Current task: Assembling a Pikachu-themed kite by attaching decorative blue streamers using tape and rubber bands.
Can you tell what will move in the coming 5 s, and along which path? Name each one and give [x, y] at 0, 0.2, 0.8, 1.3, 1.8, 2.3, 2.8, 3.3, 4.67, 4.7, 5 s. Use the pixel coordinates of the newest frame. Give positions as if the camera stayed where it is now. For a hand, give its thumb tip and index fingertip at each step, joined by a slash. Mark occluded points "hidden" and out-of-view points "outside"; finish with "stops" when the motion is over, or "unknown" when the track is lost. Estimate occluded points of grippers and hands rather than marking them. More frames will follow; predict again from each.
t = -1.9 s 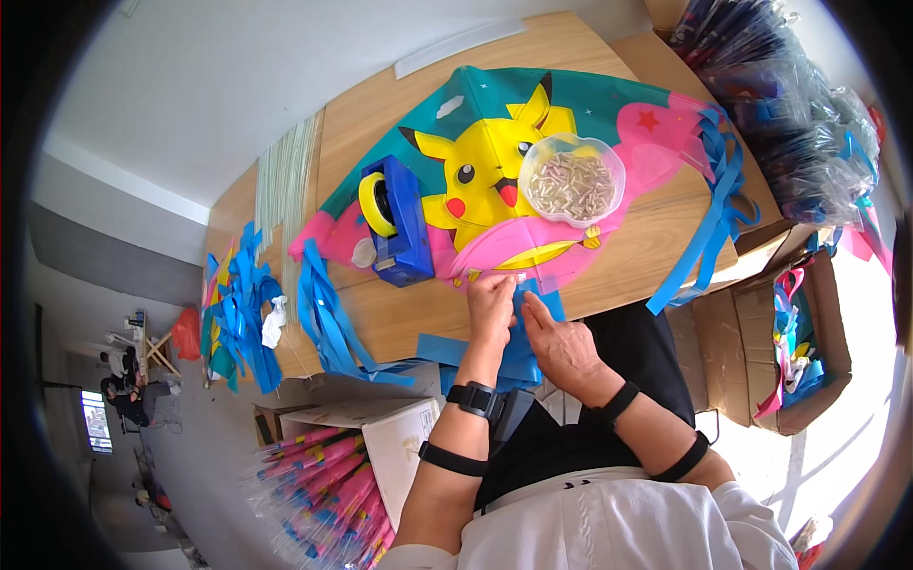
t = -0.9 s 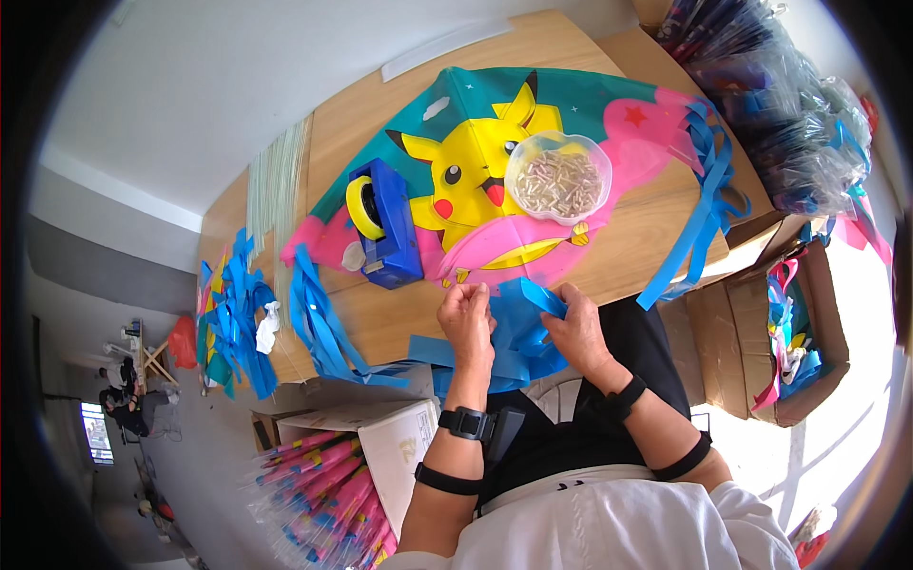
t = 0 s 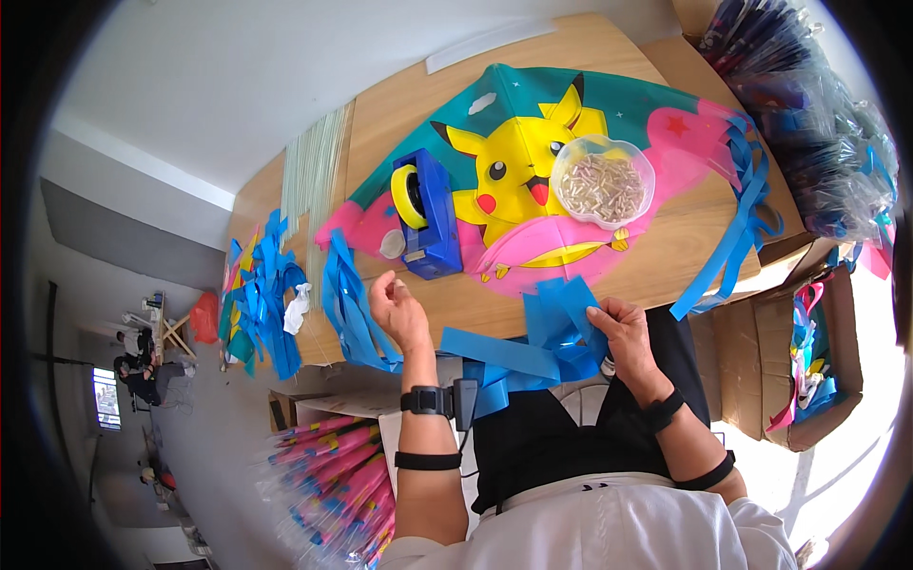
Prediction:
left hand: [403, 281]/[393, 273] [389, 282]/[385, 249] [559, 309]/[554, 307] [467, 311]/[451, 297] [591, 329]/[583, 293] [594, 333]/[592, 291] [593, 332]/[591, 291] [590, 332]/[591, 292] [412, 240]/[410, 245] stops
right hand: [588, 309]/[588, 324] [588, 310]/[586, 324] [580, 314]/[575, 323] [595, 313]/[591, 328] [593, 306]/[597, 327] [602, 312]/[594, 325] [601, 313]/[595, 324] [611, 326]/[616, 312] [608, 316]/[600, 287] stops

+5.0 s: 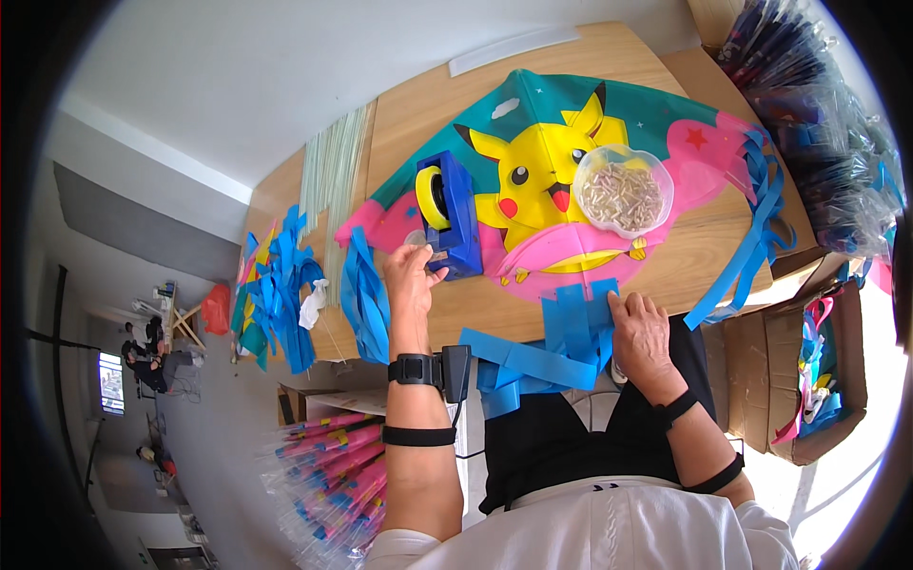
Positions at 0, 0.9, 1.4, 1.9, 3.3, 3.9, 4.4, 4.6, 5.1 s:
left hand: [430, 245]/[427, 246] [468, 286]/[466, 287] [593, 276]/[597, 279] [591, 275]/[596, 279] [582, 317]/[578, 310] [528, 336]/[522, 326] [350, 329]/[341, 327] [330, 329]/[321, 329] [307, 327]/[299, 330]
right hand: [622, 323]/[616, 296] [622, 324]/[615, 293] [620, 327]/[614, 297] [619, 332]/[615, 308] [636, 305]/[628, 283] [603, 300]/[598, 263] [588, 342]/[580, 318] [572, 362]/[558, 347] [533, 367]/[522, 360]

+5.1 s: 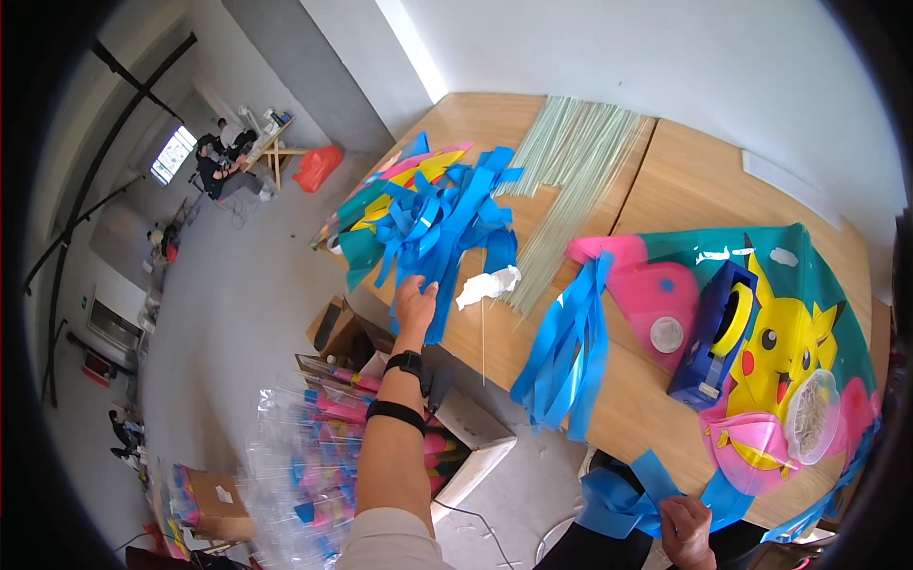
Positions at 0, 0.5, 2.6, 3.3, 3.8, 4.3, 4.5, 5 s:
blue plastic streamer bunch: hidden hidden hidden hidden [418, 224] [418, 224] [416, 227] [412, 170]
left hand: [437, 285]/[422, 279] [427, 286]/[416, 259] [452, 234]/[445, 217] [443, 264]/[431, 240] [417, 246]/[399, 236] [444, 248]/[422, 244] [416, 235]/[409, 232] [396, 148]/[399, 146]
right hand: [668, 512]/[669, 504] [669, 504]/[666, 496] [664, 491]/[663, 487] stops

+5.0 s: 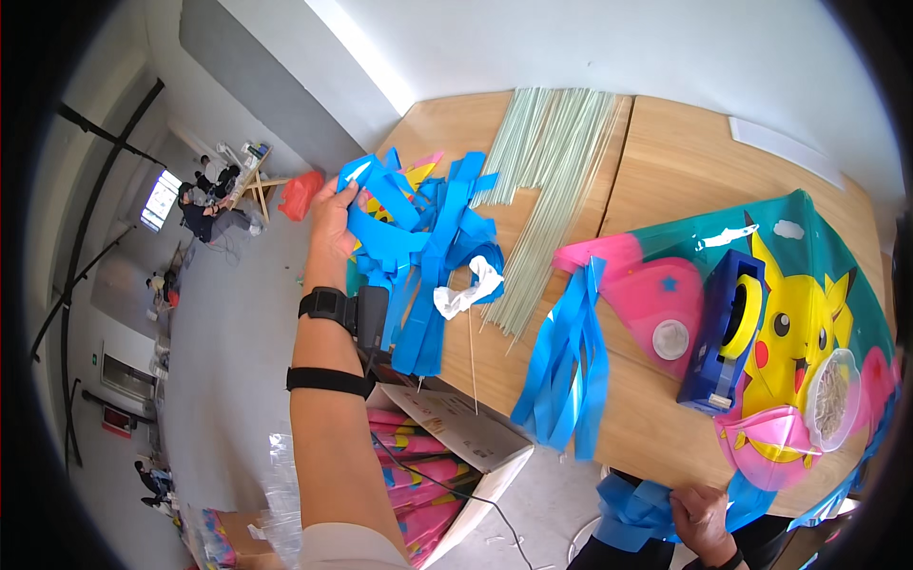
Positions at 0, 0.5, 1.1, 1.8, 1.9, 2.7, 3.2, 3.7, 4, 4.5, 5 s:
blue plastic streamer bunch: [379, 199] [502, 318] [601, 514] [616, 555] [612, 552] [678, 560] [709, 555] [691, 543] [697, 553] [741, 558] [756, 545]
left hand: [360, 177]/[363, 175] [468, 335]/[475, 321] [571, 560]/[582, 534] [586, 467]/[589, 469] [596, 475]/[595, 479] [663, 533]/[662, 514] [683, 548]/[684, 499] [667, 516]/[673, 499] [668, 522]/[674, 502] [692, 531]/[710, 503] [698, 528]/[706, 504]
right hand: [676, 501]/[675, 499] [648, 442]/[548, 439] [607, 432]/[585, 404] [626, 504]/[607, 504] [636, 501]/[615, 495] [650, 540]/[651, 534] [656, 548]/[658, 543] [660, 546]/[664, 540] [658, 552]/[664, 542] outside/[672, 538] [715, 532]/[698, 531]

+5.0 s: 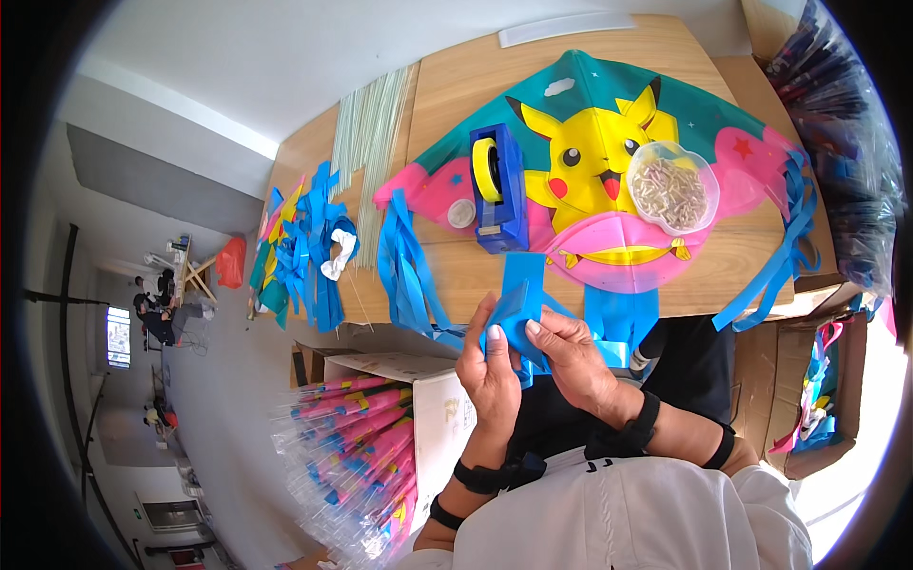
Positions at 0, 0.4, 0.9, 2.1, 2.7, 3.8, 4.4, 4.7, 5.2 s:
blue plastic streamer bunch: [519, 311] [517, 308] [553, 305] [703, 321] [739, 422] [633, 322] [614, 305] [605, 315] [618, 311]
left hand: [494, 325]/[498, 305] [521, 326]/[531, 326] [544, 329]/[531, 303] [624, 409]/[629, 325] [624, 409]/[640, 387] [467, 248]/[463, 238] [526, 283]/[519, 298] [601, 317]/[595, 324] [603, 309]/[594, 320]
right hand: [528, 328]/[508, 331] [535, 326]/[514, 327] [530, 307]/[510, 285] [731, 285]/[653, 315] [762, 403]/[734, 375] [629, 326]/[622, 326] [612, 309]/[604, 312] [610, 322]/[604, 331] [641, 303]/[628, 307]

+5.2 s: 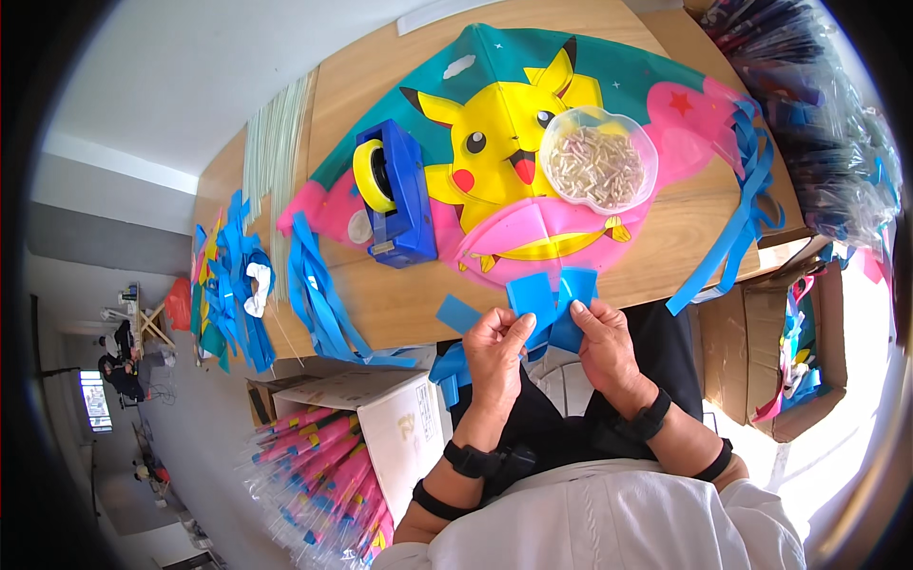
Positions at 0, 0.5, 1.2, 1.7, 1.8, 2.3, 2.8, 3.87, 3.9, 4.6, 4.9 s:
left hand: [531, 315]/[522, 328] [546, 327]/[534, 342] [552, 342]/[547, 297] [560, 348]/[552, 305] [559, 346]/[552, 306] unknown
right hand: [577, 300]/[562, 306] [564, 331]/[571, 335] [560, 306]/[567, 316] [571, 325]/[570, 294] [569, 332]/[561, 298] [565, 336]/[559, 293] stops

